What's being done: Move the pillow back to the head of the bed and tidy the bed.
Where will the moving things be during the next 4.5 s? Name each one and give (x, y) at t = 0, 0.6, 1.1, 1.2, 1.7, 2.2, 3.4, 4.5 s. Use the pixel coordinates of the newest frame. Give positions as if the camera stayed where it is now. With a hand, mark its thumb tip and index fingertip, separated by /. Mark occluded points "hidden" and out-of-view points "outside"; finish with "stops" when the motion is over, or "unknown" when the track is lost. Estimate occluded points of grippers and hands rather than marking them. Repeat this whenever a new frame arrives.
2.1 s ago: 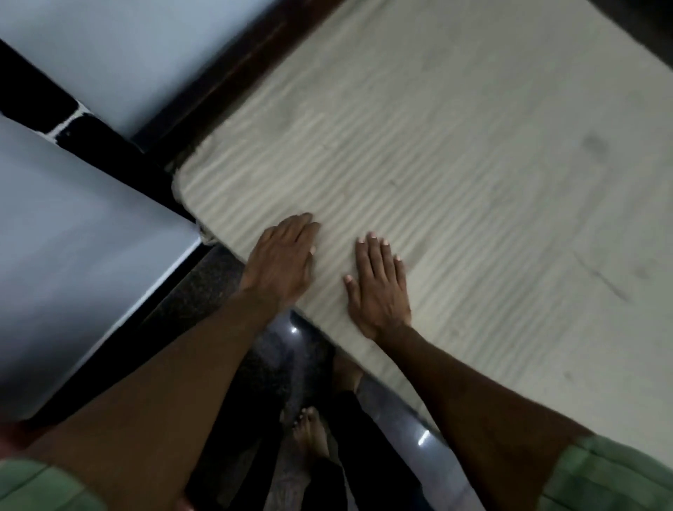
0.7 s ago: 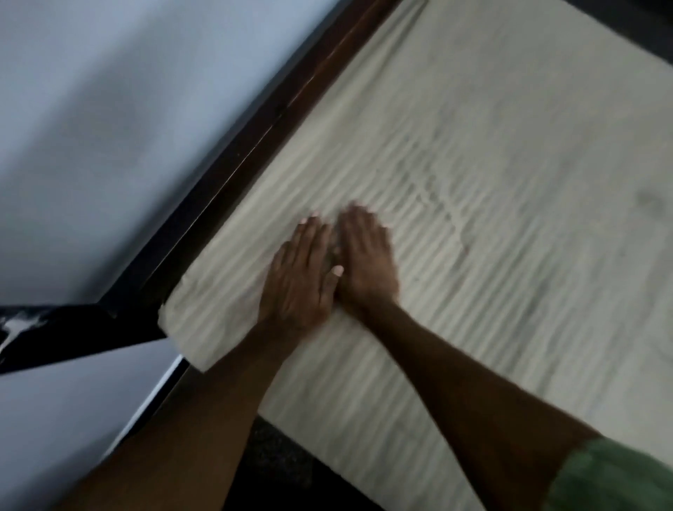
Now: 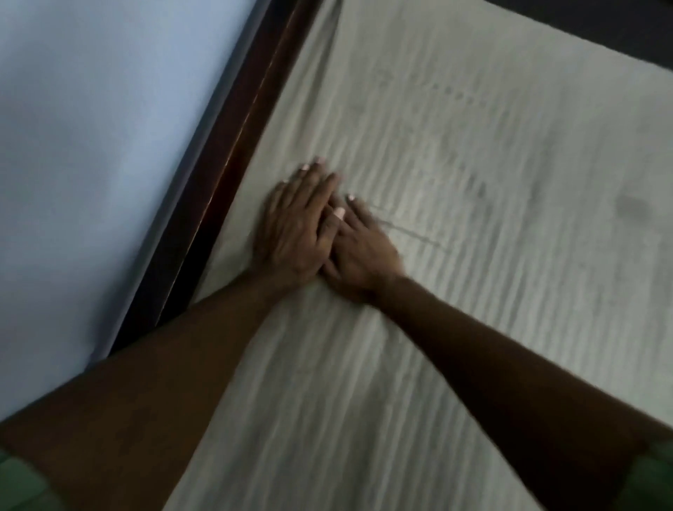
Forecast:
beige striped bed sheet: (442, 242) (435, 228) (444, 206) (450, 209) (461, 192) (488, 220) (550, 320) (633, 487)
left hand: (334, 209)/(328, 168) (355, 103)/(343, 61) (407, 61)/(395, 13) (412, 58)/(395, 10) (422, 69)/(442, 20) (500, 121)/(517, 82) (530, 278)/(512, 249) outside/(529, 466)
right hand: (311, 251)/(307, 207) (417, 122)/(430, 87) (495, 61)/(526, 36) (550, 58)/(588, 48) (572, 63)/(604, 49) (578, 120)/(594, 88) (651, 358)/outside outside

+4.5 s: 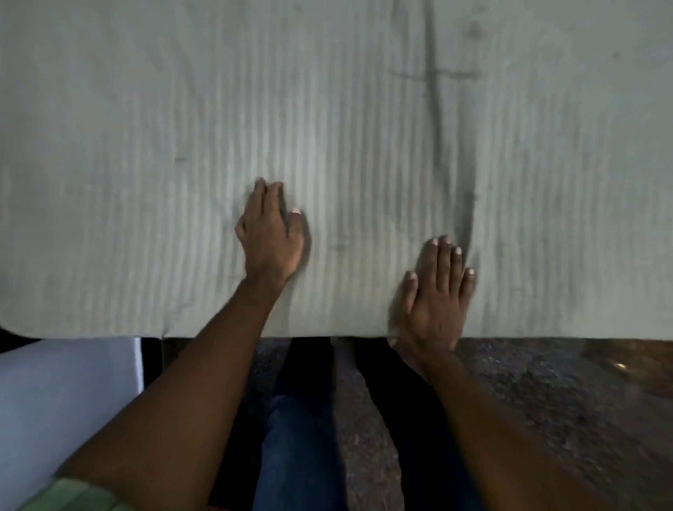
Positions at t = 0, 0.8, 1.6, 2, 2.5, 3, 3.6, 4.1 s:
beige striped bed sheet: (347, 169) (445, 186) (503, 191) (524, 187) (537, 186) (482, 158) (448, 134) (447, 157)
left hand: (292, 208)/(277, 187) (465, 271)/(463, 257) (560, 301)/(560, 289) (567, 309)/(567, 294) (570, 296)/(575, 290) (480, 227)/(475, 205) (447, 133)/(444, 93) (458, 82)/(457, 40)
right hand: (419, 275)/(443, 245) (419, 306)/(441, 267) (631, 327)/(598, 338) outside/(653, 337) outside (595, 241)/(632, 220) (563, 139)/(590, 111) (464, 107)/(470, 70)

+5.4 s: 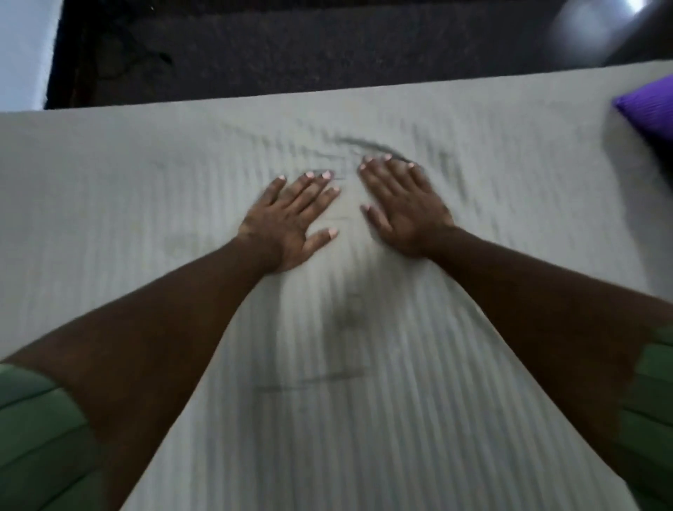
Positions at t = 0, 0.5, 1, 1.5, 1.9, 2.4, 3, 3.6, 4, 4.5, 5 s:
beige striped bed sheet: (347, 306) (346, 283) (348, 244) (391, 243) (411, 259) (457, 265) (471, 326) (490, 355) (505, 404) outside outside
left hand: (332, 230)/(331, 184) (330, 181)/(320, 139) (328, 103)/(311, 119) (366, 119)/(362, 100) (445, 138)/(433, 116) (476, 162)/(461, 137) (520, 250)/(503, 224) (642, 397)/(597, 373) outside/(582, 465) outside outside
right hand: (367, 206)/(368, 166) (346, 178)/(353, 138) (340, 102)/(354, 118) (388, 155)/(384, 124) (432, 146)/(434, 116) (538, 153)/(553, 127) (596, 232)/(612, 209) (623, 390)/(621, 351) outside outside outside

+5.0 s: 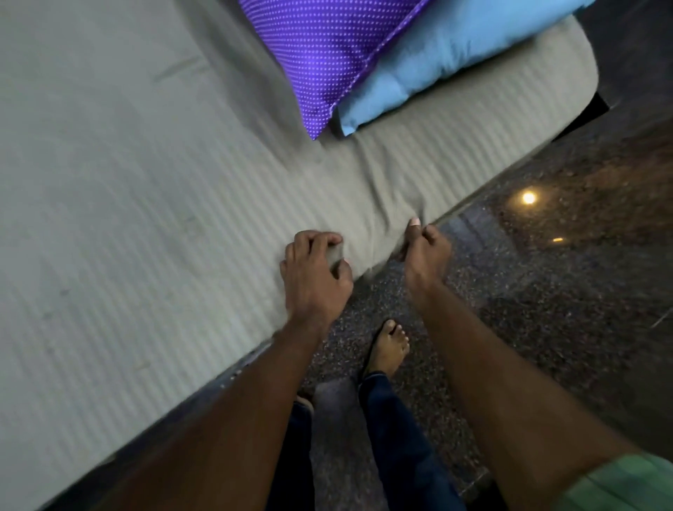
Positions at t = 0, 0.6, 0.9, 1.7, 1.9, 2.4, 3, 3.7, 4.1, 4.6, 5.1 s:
beige striped bed sheet: (179, 211) (213, 192) (231, 194) (238, 160) (103, 240) stops
purple dotted pillow: (326, 42) (326, 42) (326, 42) (326, 42) (326, 42) (326, 42) outside outside outside outside (154, 63)
left hand: (342, 267)/(338, 245) (364, 253)/(352, 232) (402, 239)/(398, 209) (432, 191)/(433, 178) (446, 160)/(441, 168) outside outside outside outside outside outside
right hand: (415, 217)/(409, 244) (463, 184)/(449, 207) (480, 183)/(473, 201) (505, 164)/(519, 161) (458, 146)/(474, 145) outside outside outside outside outside outside

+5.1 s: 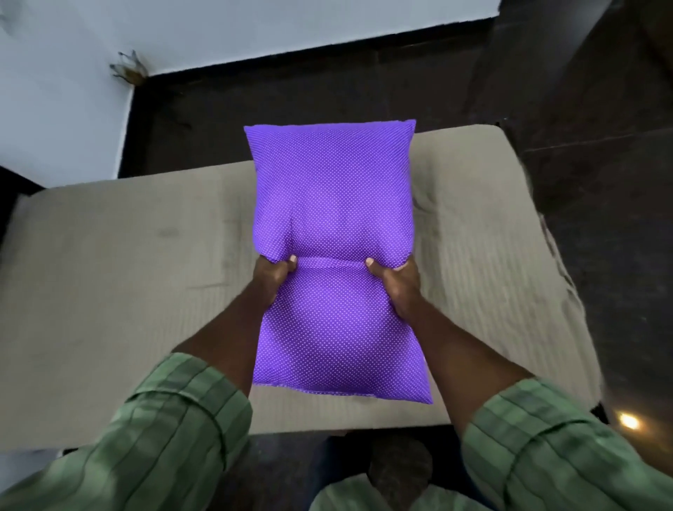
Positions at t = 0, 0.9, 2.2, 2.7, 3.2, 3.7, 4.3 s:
beige striped bed sheet: (221, 274) (221, 274) (463, 328) (462, 335) (479, 342) (475, 331) (462, 291)
purple dotted pillow: (336, 261) (296, 285) stops
left hand: (298, 261)/(288, 255) (366, 325)/(372, 299) (483, 415)/(478, 393) (471, 415)/(476, 407) (496, 422)/(501, 413) (469, 393)/(474, 377) (436, 324)/(427, 310)
right hand: (364, 264)/(387, 247) (368, 324)/(380, 293) (539, 394)/(544, 369) (517, 407)/(525, 387) (567, 416)/(559, 429) (494, 383)/(490, 373) (490, 306)/(503, 287)

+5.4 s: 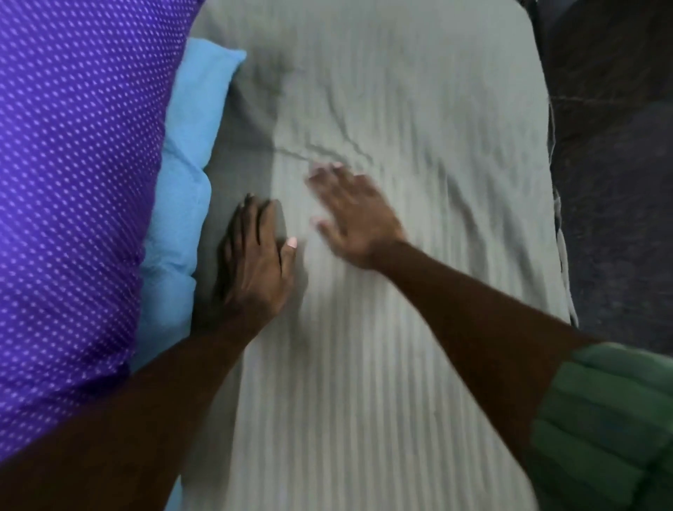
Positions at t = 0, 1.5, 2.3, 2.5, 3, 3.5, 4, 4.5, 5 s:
beige striped bed sheet: (379, 284) (366, 177) (393, 179) (389, 162) (409, 176) (418, 210) (424, 261) (428, 369) (448, 401)
left hand: (288, 238)/(266, 205) (328, 39)/(308, 22) (482, 105)/(461, 86) (502, 131)/(481, 115) (554, 160)/(531, 136) (512, 240)/(525, 213) (530, 331)/(544, 294) (534, 473)/(533, 426) outside/(555, 490)
right hand: (320, 215)/(320, 174) (315, 46)/(318, 5) (515, 80)/(534, 60) (547, 116)/(548, 133) (563, 135)/(559, 145) (552, 249)/(560, 265) (565, 263)/(567, 275) (576, 410)/(585, 423) (579, 491)/(596, 474)

